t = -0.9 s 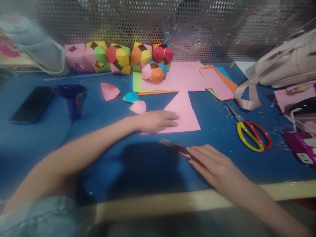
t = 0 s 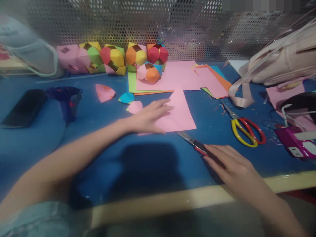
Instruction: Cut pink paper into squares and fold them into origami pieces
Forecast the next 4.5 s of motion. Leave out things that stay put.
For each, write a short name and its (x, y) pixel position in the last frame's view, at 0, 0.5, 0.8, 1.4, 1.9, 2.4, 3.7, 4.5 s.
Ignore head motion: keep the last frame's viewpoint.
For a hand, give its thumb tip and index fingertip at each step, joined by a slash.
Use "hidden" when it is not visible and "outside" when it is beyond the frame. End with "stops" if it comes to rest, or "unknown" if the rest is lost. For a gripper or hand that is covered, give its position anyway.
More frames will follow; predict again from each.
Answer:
red and black utility knife: (198, 146) (197, 146) (197, 146) (193, 145) (185, 144) (183, 145) (172, 146) (168, 148)
left hand: (165, 135)/(175, 109) (166, 125)/(174, 107) (157, 116)/(173, 104) (158, 115)/(171, 102) (162, 123)/(167, 125) stops
right hand: (208, 159)/(202, 149) (205, 157)/(199, 147) (205, 157)/(199, 147) (200, 154)/(194, 145) (191, 152)/(184, 145) (189, 154)/(183, 146) (180, 156)/(175, 148) (173, 158)/(169, 151)

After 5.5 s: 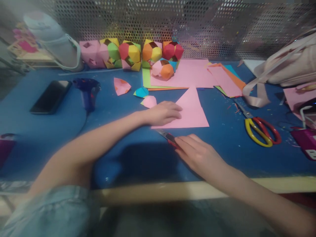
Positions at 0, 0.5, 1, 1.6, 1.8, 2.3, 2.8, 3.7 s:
red and black utility knife: (172, 140) (170, 141) (221, 113) (221, 114) stops
folded pink paper sheet: (188, 113) (188, 113) (185, 113) (178, 114) (178, 116) (187, 109) (188, 110) (176, 101)
pink paper strip: hidden hidden hidden hidden hidden (221, 78) (225, 75) (228, 81)
left hand: (175, 118)/(180, 120) (175, 119)/(179, 121) (175, 118)/(178, 114) (168, 117)/(174, 102) (170, 109)/(179, 102) (175, 118)/(178, 110) (176, 125)/(180, 112) (159, 88)/(159, 92)
right hand: (177, 149)/(172, 144) (176, 148)/(171, 145) (217, 118)/(214, 114) (193, 110)/(191, 105) (183, 110)/(178, 105) (229, 78)/(231, 75) (235, 75)/(237, 69) (192, 75)/(196, 67)

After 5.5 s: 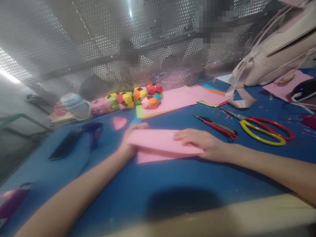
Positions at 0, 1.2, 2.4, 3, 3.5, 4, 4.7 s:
folded pink paper sheet: (164, 144) (169, 142) hidden (169, 142) (168, 143) (171, 142) (172, 141)
left hand: (145, 131)/(144, 131) (148, 155)/(151, 149) unknown
right hand: (188, 145)/(183, 148) (195, 144)/(189, 147) unknown

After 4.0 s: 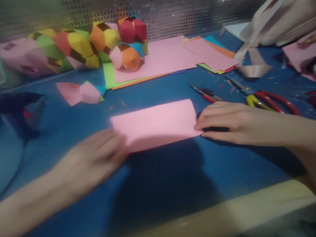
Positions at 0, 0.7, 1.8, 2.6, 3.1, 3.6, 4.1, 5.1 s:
folded pink paper sheet: (156, 126) (159, 128) (156, 122) (156, 122) (155, 122) (153, 122) (145, 120) (149, 125)

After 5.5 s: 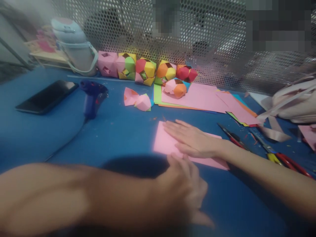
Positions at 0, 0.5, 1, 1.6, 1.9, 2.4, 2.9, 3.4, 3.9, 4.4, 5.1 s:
folded pink paper sheet: (188, 143) (188, 142) (182, 142) (185, 146) (197, 132) (203, 118) (186, 133) (188, 135) (186, 139) (211, 132) (207, 131)
left hand: (215, 231)/(194, 173) (208, 224)/(191, 172) (210, 225)/(192, 173) (211, 224)/(191, 174) (214, 172)/(197, 155) (178, 125)/(182, 111) (162, 125)/(175, 115) (166, 124)/(175, 115) (192, 127)/(189, 116) (208, 150)/(200, 140) (210, 166)/(202, 148)
right hand: (175, 147)/(163, 130) (225, 155)/(212, 138) (198, 152)/(186, 136) (176, 132)/(169, 124) (201, 124)/(204, 126) (212, 122)/(219, 125) (215, 124)/(218, 113) (172, 174)/(158, 163) (198, 141)/(202, 127) (201, 147)/(198, 152) (203, 155)/(200, 164)

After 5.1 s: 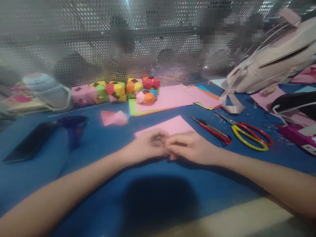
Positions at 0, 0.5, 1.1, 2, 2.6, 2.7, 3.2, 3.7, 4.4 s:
red and black utility knife: (213, 130) (213, 130) hidden hidden hidden hidden (204, 124) (207, 133) (211, 138)
folded pink paper sheet: (167, 128) (170, 134) (164, 132) (160, 132) (159, 130) (159, 130) (160, 131) (161, 130) (162, 130)
left hand: (174, 154)/(170, 142) (162, 136)/(164, 136) (166, 145)/(162, 144) (158, 136)/(156, 138) (156, 137)/(154, 126) (156, 137)/(153, 129) (155, 136)/(152, 127) (153, 135)/(153, 125) (153, 139)/(161, 136)
right hand: (168, 148)/(168, 156) (199, 99)/(209, 110) (191, 134)/(186, 134) (176, 121)/(169, 115) (179, 115)/(174, 113) (180, 115)/(175, 113) (201, 126)/(202, 123) (210, 135)/(201, 133) (210, 142)/(201, 142)

